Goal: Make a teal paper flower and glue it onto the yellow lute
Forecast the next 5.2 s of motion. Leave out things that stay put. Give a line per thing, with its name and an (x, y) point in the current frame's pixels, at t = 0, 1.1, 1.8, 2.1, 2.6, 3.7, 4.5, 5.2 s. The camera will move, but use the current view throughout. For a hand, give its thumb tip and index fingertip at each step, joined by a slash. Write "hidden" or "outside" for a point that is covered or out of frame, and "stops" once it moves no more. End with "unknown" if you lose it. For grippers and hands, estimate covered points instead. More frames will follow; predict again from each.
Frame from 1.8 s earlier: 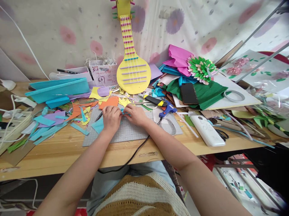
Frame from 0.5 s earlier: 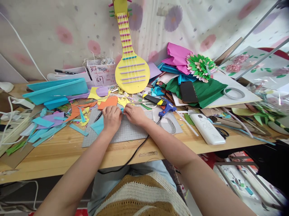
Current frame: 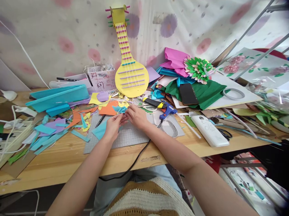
teal paper flower: (121, 110) (116, 109) (110, 108) (117, 110) (120, 115) (123, 116) stops
left hand: (124, 114)/(125, 115) (116, 112)/(118, 112) (109, 112)/(110, 111) (114, 114)/(117, 112) (114, 118)/(112, 116) (115, 119)/(113, 115) (121, 118)/(116, 117) (126, 118)/(115, 116)
right hand: (126, 113)/(126, 114) (126, 113)/(127, 108) (130, 112)/(132, 112) (135, 108)/(135, 111) (136, 112)/(134, 109) (130, 112)/(131, 110) (129, 117)/(125, 115) (128, 116)/(128, 117)

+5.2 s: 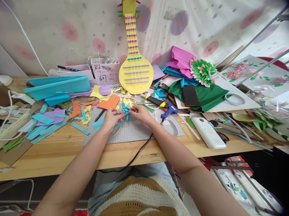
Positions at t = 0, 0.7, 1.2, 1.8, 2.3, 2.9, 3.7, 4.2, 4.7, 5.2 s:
teal paper flower: (126, 111) (128, 113) (130, 114) (130, 115) (127, 112) (125, 111) (124, 109) (125, 110) (128, 109) (127, 110)
left hand: (128, 114)/(116, 111) (128, 114)/(117, 110) (125, 115)/(121, 111) (128, 120)/(132, 116) (125, 117)/(126, 113) (125, 116)/(125, 116) (123, 113)/(118, 110) (119, 113)/(116, 109) (125, 115)/(124, 110) (126, 115)/(128, 111)
right hand: (130, 112)/(130, 113) (131, 112)/(133, 113) (134, 108)/(133, 108) (142, 105)/(137, 101) (137, 107)/(138, 108) (133, 113)/(131, 109) (130, 113)/(132, 111) (134, 112)/(134, 110) (132, 113)/(132, 112) (130, 112)/(131, 110)

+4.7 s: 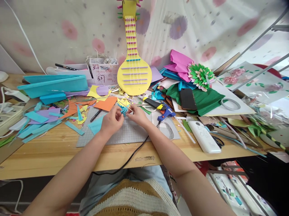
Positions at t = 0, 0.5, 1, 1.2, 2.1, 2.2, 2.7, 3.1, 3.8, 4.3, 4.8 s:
thin white stick: (128, 108) (127, 109) (123, 114) (123, 114) (125, 116) (125, 116) (124, 114) stops
left hand: (121, 116)/(121, 111) (123, 116)/(124, 113) (122, 116)/(123, 113) (123, 116)/(123, 113) (123, 119)/(125, 117) (123, 119)/(125, 117) (123, 117)/(124, 114) (122, 116)/(124, 112) (122, 116)/(124, 112) (123, 115)/(123, 109) (120, 115)/(123, 109)

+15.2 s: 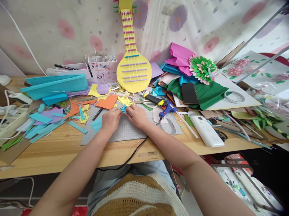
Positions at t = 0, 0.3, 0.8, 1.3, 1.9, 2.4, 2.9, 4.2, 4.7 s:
teal paper flower: (124, 109) (124, 109) (123, 109) (122, 109) (123, 109) (123, 109) (123, 109) (121, 104) (121, 104)
thin white stick: hidden hidden hidden hidden hidden (125, 112) (123, 113) (120, 96) (123, 97)

